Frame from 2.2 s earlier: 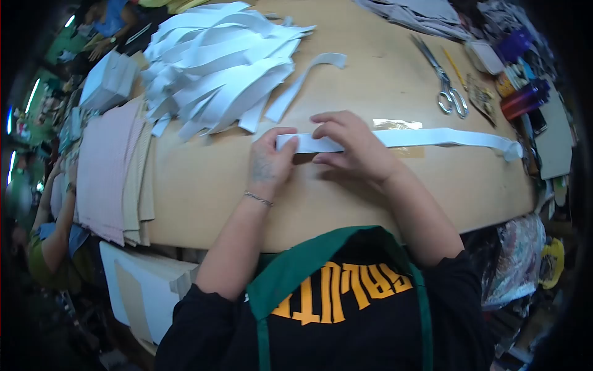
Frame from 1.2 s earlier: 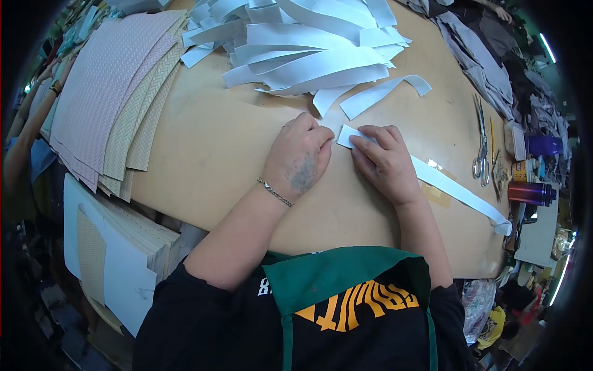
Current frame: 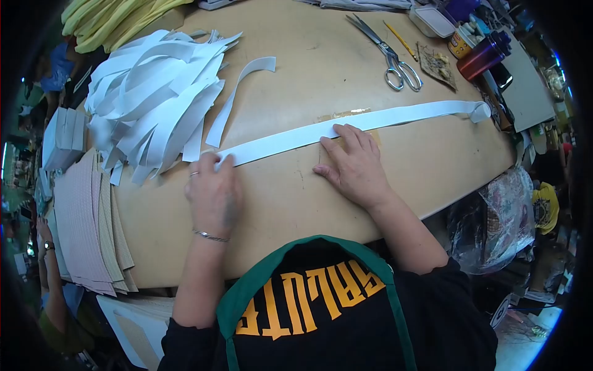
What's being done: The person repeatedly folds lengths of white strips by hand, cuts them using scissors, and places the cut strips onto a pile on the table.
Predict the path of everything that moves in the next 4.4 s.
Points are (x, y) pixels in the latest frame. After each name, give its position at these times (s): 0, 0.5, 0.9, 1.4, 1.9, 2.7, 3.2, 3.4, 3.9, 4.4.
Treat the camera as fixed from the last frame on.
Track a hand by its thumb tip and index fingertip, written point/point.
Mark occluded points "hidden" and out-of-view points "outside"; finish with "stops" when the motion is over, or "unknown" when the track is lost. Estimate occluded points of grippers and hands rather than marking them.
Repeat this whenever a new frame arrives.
large silver scissors: (387, 53) (387, 53) (386, 51) (387, 212) (363, 211) (354, 184) (360, 184) (404, 161) (379, 53) (380, 54)
long white strip with coiled end: (357, 122) (365, 120) (371, 119) hidden hidden hidden (358, 123) (411, 111) stops
right hand: (318, 169)/(327, 139) (350, 121)/(356, 102) (394, 76)/(400, 77) (390, 252)/(390, 256) (368, 237)/(364, 258) (352, 208)/(362, 236) (350, 213)/(360, 234) (407, 189)/(402, 205) (392, 68)/(401, 60) (334, 142)/(330, 127)

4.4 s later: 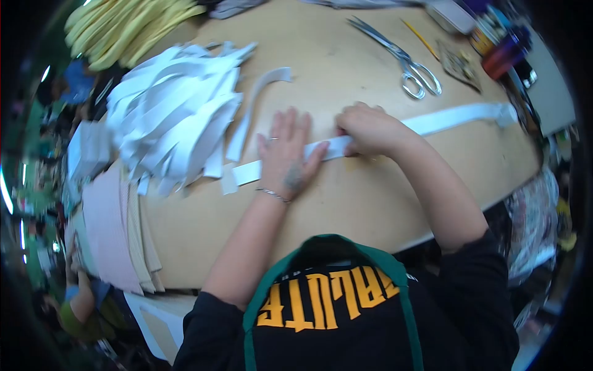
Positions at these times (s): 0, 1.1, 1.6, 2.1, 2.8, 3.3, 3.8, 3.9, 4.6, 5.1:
long white strip with coiled end: (431, 122) (460, 128) (409, 137) (414, 151) (351, 149) (331, 146) (330, 137) (329, 140) (340, 143) (323, 154)
short white strip piece: (306, 155) (269, 125) (269, 125) (269, 125) (269, 125) (249, 78) (239, 66) (234, 68) hidden hidden
curved white strip: (249, 107) (249, 107) (249, 107) (249, 107) (249, 107) (249, 107) (249, 107) (249, 107) (234, 95) (225, 113)
pile of white strips: (174, 113) (174, 113) (174, 113) (174, 113) (174, 113) (170, 115) (166, 100) (161, 105) (169, 100) (172, 118)
left hand: (323, 148)/(305, 118) (375, 157)/(368, 145) (290, 192)/(289, 194) (278, 204)/(277, 207) (251, 175)/(246, 168) (226, 130)/(211, 99) (202, 117)/(191, 90) (187, 125)/(182, 111) (213, 117)/(213, 94) (238, 176)/(230, 165)
right hand: (353, 155)/(349, 139) (375, 152)/(375, 133) (480, 107)/(506, 93) (499, 117)/(508, 97) (265, 170)/(255, 156) (261, 173)/(257, 165) (262, 173)/(257, 165) (263, 172)/(257, 167) (265, 173)/(257, 164) (267, 176)/(267, 160)

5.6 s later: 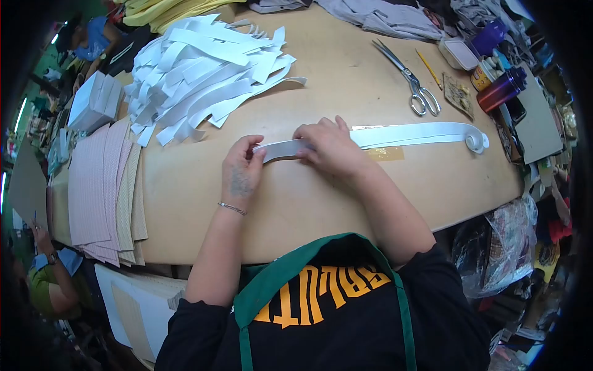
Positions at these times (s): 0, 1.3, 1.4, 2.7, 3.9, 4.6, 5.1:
large silver scissors: (411, 81) (411, 81) (411, 81) (411, 81) (411, 81) (412, 81) (422, 89)
long white strip with coiled end: (385, 136) (349, 138) (347, 136) (338, 133) (365, 141) (380, 139) (380, 139)
left hand: (263, 150)/(260, 138) (260, 149)/(254, 130) (246, 148)/(239, 131) (253, 160)/(255, 149) (345, 149)/(346, 126) (355, 139)/(345, 109) unknown
right hand: (302, 156)/(301, 141) (270, 143)/(270, 138) (265, 144)/(267, 139) (269, 146)/(272, 143) (371, 140)/(376, 135) (414, 102)/(425, 98) (428, 108)/(431, 114)

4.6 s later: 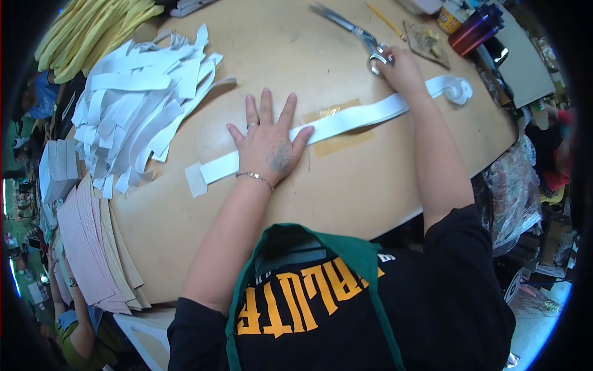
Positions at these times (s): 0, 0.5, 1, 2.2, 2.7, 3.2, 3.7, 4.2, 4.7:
large silver scissors: (366, 39) (380, 46) (365, 235) (341, 199) (343, 196) (344, 196) (349, 194) (345, 189) (400, 103)
long white strip with coiled end: (338, 122) (334, 128) (331, 133) (326, 131) (330, 128) (330, 129) (331, 129) (332, 129) (383, 112)
right hand: (374, 63)/(387, 55) (391, 68)/(397, 73) (373, 263)/(373, 269) (342, 218)/(358, 245) (342, 217)/(358, 244) (336, 220)/(355, 245) (352, 213)/(360, 241) (337, 213)/(359, 240) (386, 147)/(399, 157)

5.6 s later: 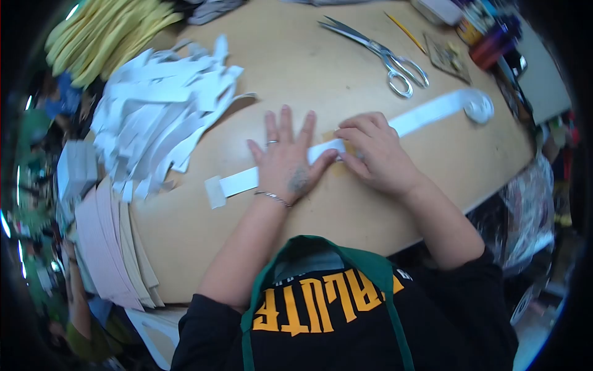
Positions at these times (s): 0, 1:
long white strip with coiled end: (422, 115) (433, 120)
short white strip piece: (283, 168) (217, 150)
left hand: (331, 154)/(307, 114) (201, 156)/(196, 145)
right hand: (349, 156)/(341, 141) (310, 178)/(304, 156)

